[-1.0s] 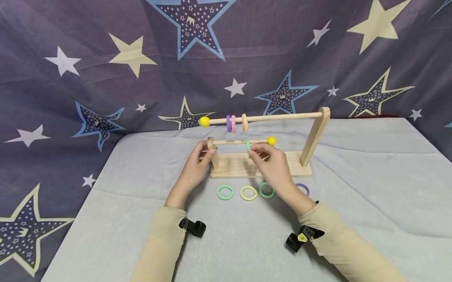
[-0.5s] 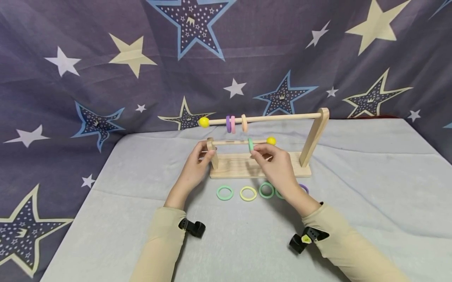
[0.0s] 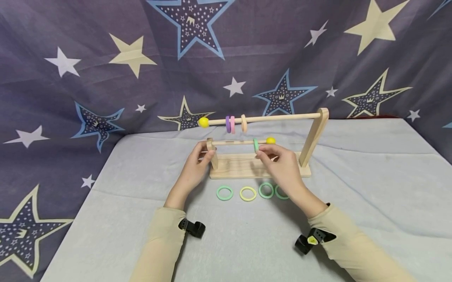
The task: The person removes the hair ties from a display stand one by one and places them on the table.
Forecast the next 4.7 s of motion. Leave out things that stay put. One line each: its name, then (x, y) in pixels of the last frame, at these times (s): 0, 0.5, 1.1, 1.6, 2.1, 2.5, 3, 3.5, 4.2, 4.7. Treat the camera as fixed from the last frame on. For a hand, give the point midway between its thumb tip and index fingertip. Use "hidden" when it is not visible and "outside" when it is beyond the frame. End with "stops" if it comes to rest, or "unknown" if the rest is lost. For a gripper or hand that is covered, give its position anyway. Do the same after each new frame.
mint green hair tie: (256, 145) (262, 145) (267, 145) (273, 144) (277, 143) (279, 144) (287, 146) (299, 152) (307, 159) (312, 162)
right hand: (252, 150) (259, 151) (266, 151) (269, 149) (273, 148) (275, 149) (284, 151) (297, 157) (305, 165) (310, 168)

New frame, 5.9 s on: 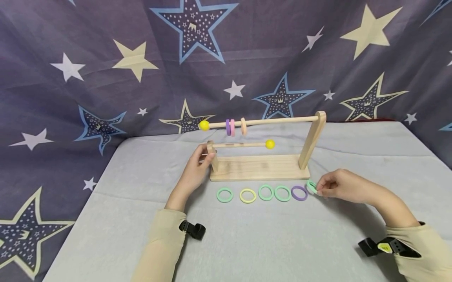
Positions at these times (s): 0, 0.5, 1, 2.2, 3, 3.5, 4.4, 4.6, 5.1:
left hand: (210, 149) (210, 149) (210, 149) (210, 150) (210, 150) (210, 150) (206, 145) (198, 140) (213, 138)
right hand: (312, 194) (313, 194) (312, 197) (315, 181) (317, 152) (309, 139) (304, 139) stops

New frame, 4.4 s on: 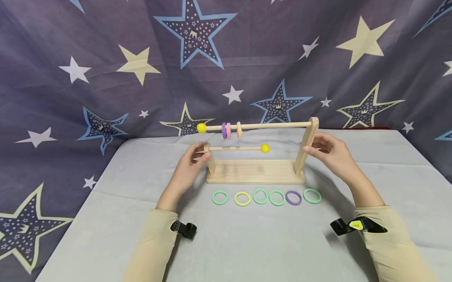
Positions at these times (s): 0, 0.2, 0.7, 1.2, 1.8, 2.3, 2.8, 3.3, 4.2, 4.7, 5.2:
purple hair tie: (224, 131) (224, 131) (224, 131) (223, 130) (226, 129) (227, 128) (217, 129) (205, 130) (195, 137) (197, 147) (205, 170)
left hand: (204, 147) (196, 142) (210, 140) (220, 133) (225, 134) (226, 133) (214, 132) (200, 133) (191, 143) (192, 153) (198, 177)

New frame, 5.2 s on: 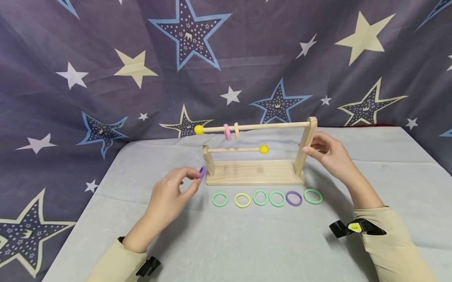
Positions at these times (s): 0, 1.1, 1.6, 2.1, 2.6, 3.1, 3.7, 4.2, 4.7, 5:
purple hair tie: (203, 172) (219, 215) stops
left hand: (195, 179) (213, 221) (214, 221) (218, 221) (225, 202) (221, 171) (219, 145) (224, 138) stops

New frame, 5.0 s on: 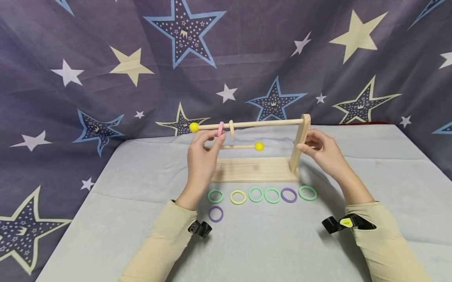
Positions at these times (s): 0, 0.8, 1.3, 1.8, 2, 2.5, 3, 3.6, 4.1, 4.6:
pink hair tie: (220, 129) (209, 127) (199, 127) (195, 129) (194, 129) (192, 126) (188, 125) (182, 138) (194, 156) (209, 173)
left hand: (219, 133) (204, 130) (195, 131) (188, 131) (186, 130) (183, 126) (180, 126) (177, 140) (189, 160) (203, 179)

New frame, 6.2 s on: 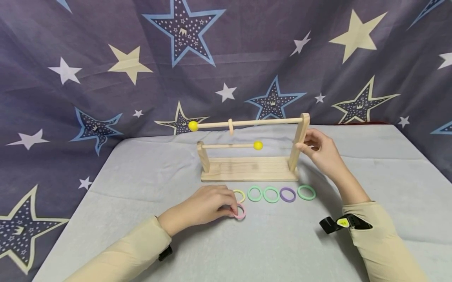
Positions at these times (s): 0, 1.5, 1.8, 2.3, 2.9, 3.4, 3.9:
left hand: (231, 214) (227, 169) (226, 155) (226, 143) (226, 134) (229, 133) (224, 132)

